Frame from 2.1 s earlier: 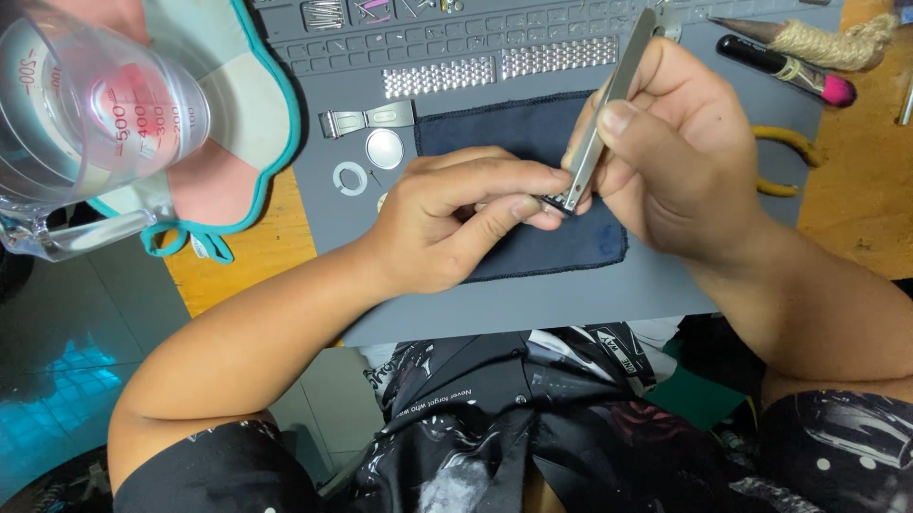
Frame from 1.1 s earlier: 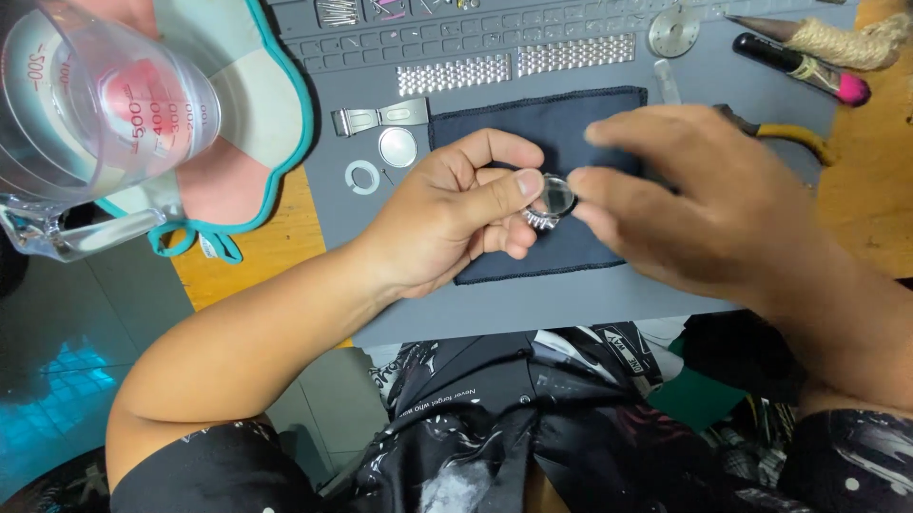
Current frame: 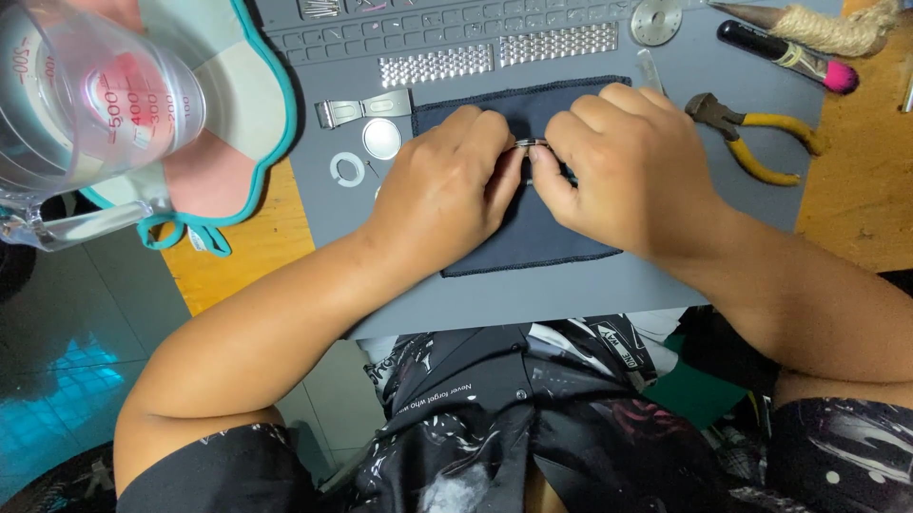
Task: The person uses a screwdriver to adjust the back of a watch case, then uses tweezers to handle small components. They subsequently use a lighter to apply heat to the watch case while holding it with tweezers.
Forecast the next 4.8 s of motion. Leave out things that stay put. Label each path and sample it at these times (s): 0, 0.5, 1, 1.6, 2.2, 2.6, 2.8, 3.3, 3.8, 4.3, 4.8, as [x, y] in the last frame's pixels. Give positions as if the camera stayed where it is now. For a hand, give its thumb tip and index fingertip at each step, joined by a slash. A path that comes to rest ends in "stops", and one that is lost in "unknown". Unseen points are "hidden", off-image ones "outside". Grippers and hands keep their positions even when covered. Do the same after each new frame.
silver watch case: [529, 147] [525, 148] [526, 148] [526, 146] [537, 172] [548, 193] [552, 194] [549, 195] [539, 171] [537, 185] [537, 145]
left hand: [516, 147]/[490, 160] [512, 147]/[490, 161] [513, 147]/[493, 160] [515, 148]/[492, 159] [506, 166]/[525, 157] [495, 176]/[535, 171] [515, 192]/[535, 173] [539, 197]/[551, 213] [522, 186]/[526, 169] [517, 191]/[523, 184] [510, 147]/[512, 155]
right hand: [547, 138]/[586, 167] [548, 141]/[583, 171] [548, 144]/[585, 172] [549, 146]/[586, 171] [556, 158]/[557, 152] [570, 170]/[569, 173] [578, 166]/[574, 168] [572, 156]/[575, 174] [551, 169]/[553, 160] [542, 184]/[557, 175] [747, 101]/[760, 58]

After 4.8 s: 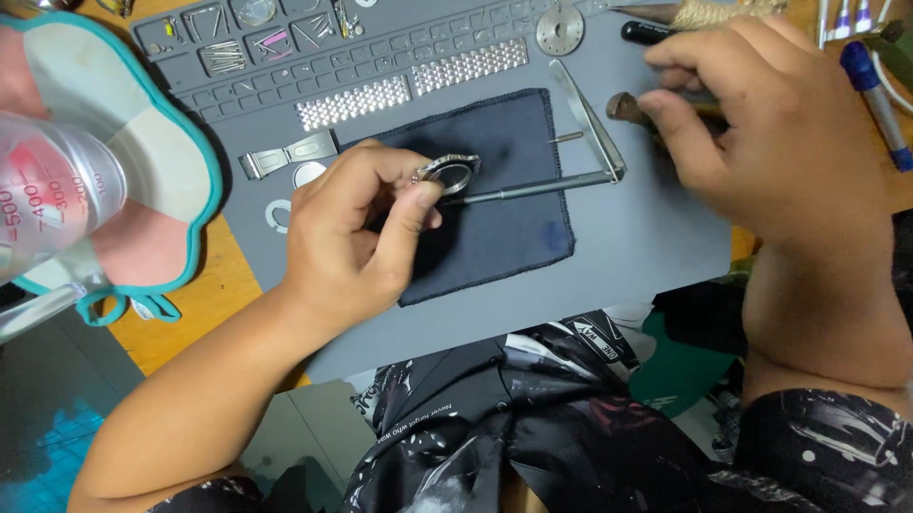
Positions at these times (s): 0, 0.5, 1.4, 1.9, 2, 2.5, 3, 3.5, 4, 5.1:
silver watch case: [449, 175] [450, 158] [435, 176] [444, 166] [449, 166] [446, 162] [440, 162] [507, 122] [531, 277] [475, 165]
metal tweezers: [589, 120] [574, 103] [500, 154] [485, 146] [489, 145] [496, 141] [481, 138] [610, 139] [540, 452] hidden
left hand: [423, 182]/[427, 189] [426, 176]/[442, 160] [403, 195]/[436, 166] [423, 191]/[450, 173] [429, 192]/[455, 174] [443, 189]/[469, 156] [439, 190]/[455, 191] [489, 251]/[505, 191] [561, 341]/[614, 296] [465, 181]/[476, 177]
right hand: [650, 100]/[655, 59] [610, 122]/[608, 65] [538, 171]/[525, 138] [526, 143]/[523, 128] [525, 145]/[519, 129] [520, 134]/[510, 124] [512, 130]/[502, 125] [609, 102]/[603, 93] [572, 375]/[570, 373] [909, 66]/outside

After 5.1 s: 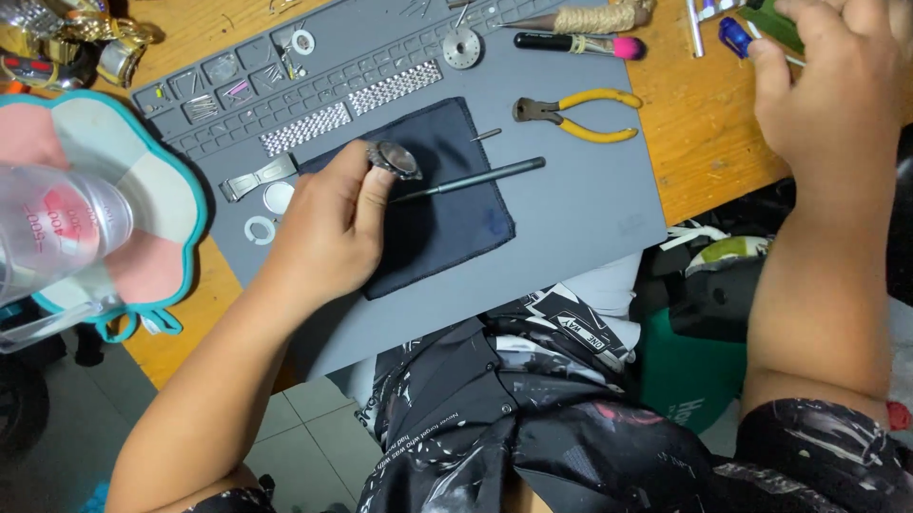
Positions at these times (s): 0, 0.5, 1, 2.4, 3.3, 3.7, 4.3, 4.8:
silver watch case: [395, 160] [379, 151] [369, 142] [327, 105] [345, 107] [351, 108] [338, 109] [360, 119]
metal tweezers: hidden [351, 158] [343, 146] [293, 128] [309, 124] [312, 130] [300, 130] [319, 137]
green lighter: [775, 24] [775, 34] hidden [348, 105] [358, 123] [370, 118] [376, 132] [356, 107]
left hand: [385, 171]/[401, 171] [364, 166]/[347, 174] [344, 155]/[340, 155] [304, 128]/[295, 130] [315, 131]/[301, 145] [319, 132]/[310, 144] [302, 133]/[302, 143] [323, 137]/[319, 144]
right hand: [769, 38]/[790, 4] [790, 40]/[790, 36] [774, 33]/[760, 36] [429, 73]/[425, 167] [420, 96]/[434, 177] [434, 84]/[434, 175] [426, 105]/[437, 181] [416, 125]/[440, 186]

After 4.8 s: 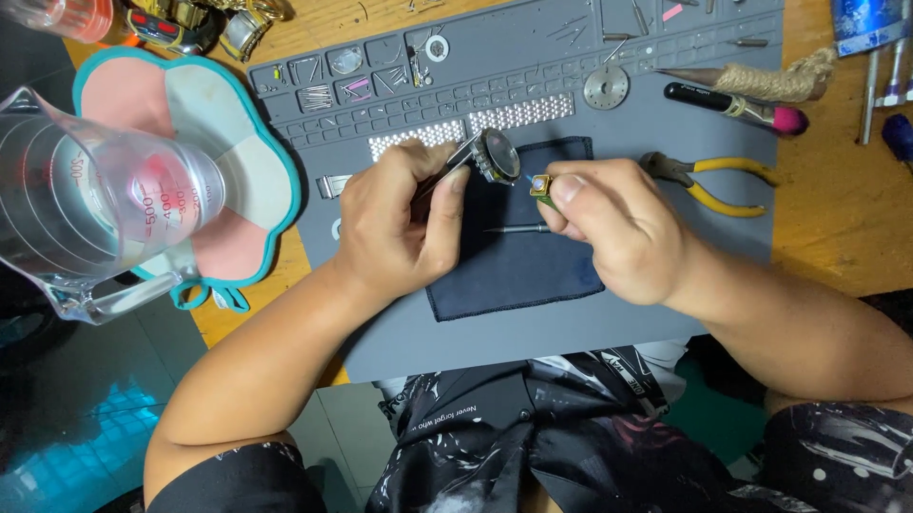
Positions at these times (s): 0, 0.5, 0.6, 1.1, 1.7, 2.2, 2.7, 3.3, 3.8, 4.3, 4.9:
metal tweezers: [447, 167] [446, 169] [446, 169] [444, 170] [442, 171] [443, 172] [442, 172] [442, 174] [444, 176] [448, 179] [473, 177]
green lighter: [551, 192] [549, 188] [572, 185] [576, 176] [573, 177] [571, 180] [567, 182] stops
left hand: [452, 169]/[444, 172] [456, 171]/[444, 176] [455, 175]/[440, 175] [453, 177]/[438, 169] [453, 177]/[440, 172] [453, 178]/[445, 168] [452, 178]/[446, 176] [458, 179]/[444, 188] [461, 181]/[447, 193] [461, 180]/[449, 197] [469, 184]/[458, 206]
right hand: [554, 171]/[556, 236] [561, 170]/[577, 224] [562, 183]/[584, 202] [547, 188]/[583, 168] [542, 190]/[583, 168] [540, 195]/[583, 169] [540, 196]/[581, 173] stops

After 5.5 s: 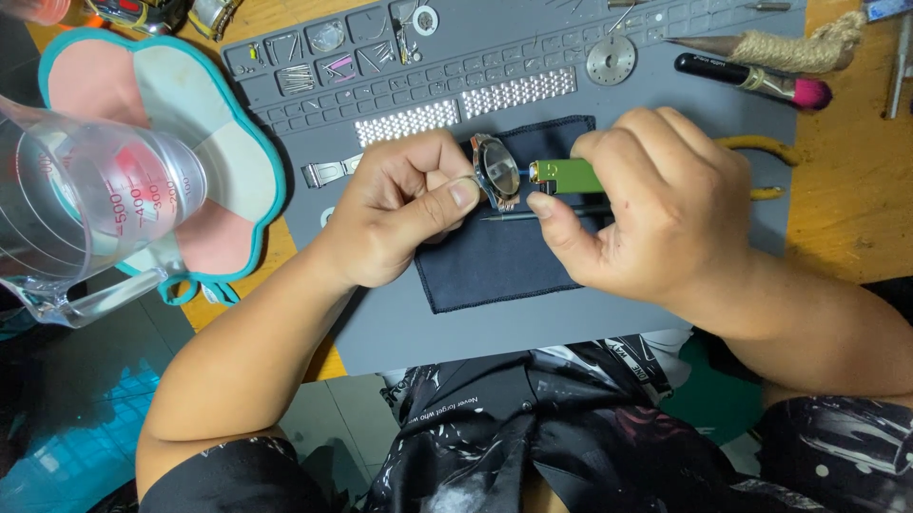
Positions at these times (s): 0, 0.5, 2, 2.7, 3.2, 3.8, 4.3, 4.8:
silver watch case: [496, 171] [498, 189] [500, 234] [506, 229] [505, 215] [503, 200] [500, 187] [497, 180]
metal tweezers: [469, 181] [469, 193] [440, 210] [448, 206] [450, 198] [447, 189] [445, 179] [440, 175]
green lighter: [571, 177] [569, 183] [563, 209] stops
left hand: [469, 188]/[454, 209] [472, 205]/[457, 223] [467, 220]/[461, 222] [470, 215]/[468, 216] [467, 206]/[462, 209] [464, 195]/[453, 202] [457, 186]/[443, 191] [456, 182]/[441, 187]
right hand: [539, 195]/[586, 162] [540, 204]/[585, 165] [541, 240]/[580, 180] [544, 236]/[583, 180] [540, 233]/[585, 181] [537, 232]/[582, 186] [536, 230]/[580, 184] [535, 223]/[581, 184]

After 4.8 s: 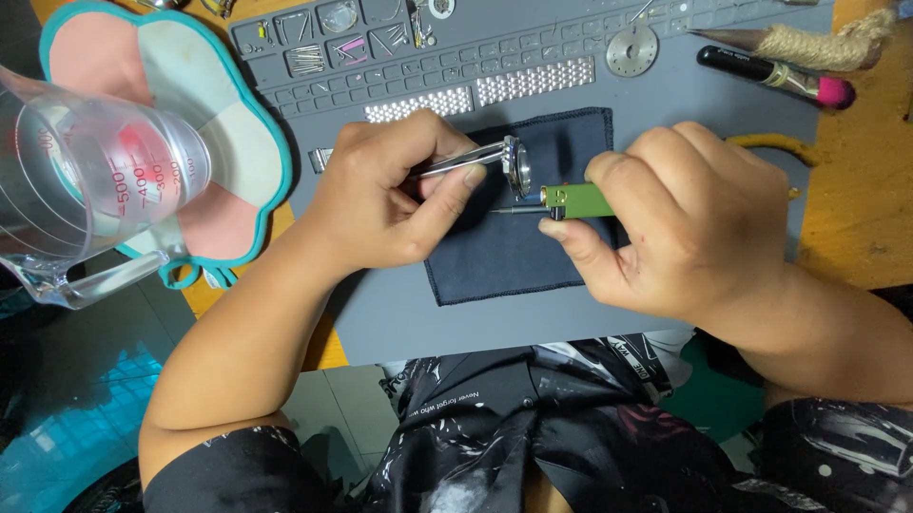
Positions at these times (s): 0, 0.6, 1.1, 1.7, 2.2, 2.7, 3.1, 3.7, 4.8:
silver watch case: [516, 168] [510, 167] [513, 178] [524, 198] [525, 187] [524, 188] [516, 175] [513, 163] [521, 190]
metal tweezers: [458, 161] [453, 161] [452, 171] [464, 183] [469, 174] [469, 175] [459, 167] [455, 157] [465, 178]
green lighter: [582, 201] [585, 194] [588, 187] [590, 188] [590, 188] [589, 186] [589, 184] [581, 198] [590, 177]
left hand: [473, 169]/[458, 174] [472, 167]/[452, 179] [476, 176]/[456, 188] [480, 192]/[474, 195] [480, 182]/[473, 183] [481, 183]/[470, 185] [470, 173]/[459, 176] [469, 166]/[452, 174] [476, 185]/[465, 190]
right hand: [553, 214]/[602, 175] [555, 207]/[606, 171] [561, 198]/[606, 163] [563, 200]/[610, 162] [560, 202]/[609, 161] [562, 198]/[610, 160] [563, 200]/[608, 163] [555, 204]/[602, 175] [563, 189]/[609, 157]

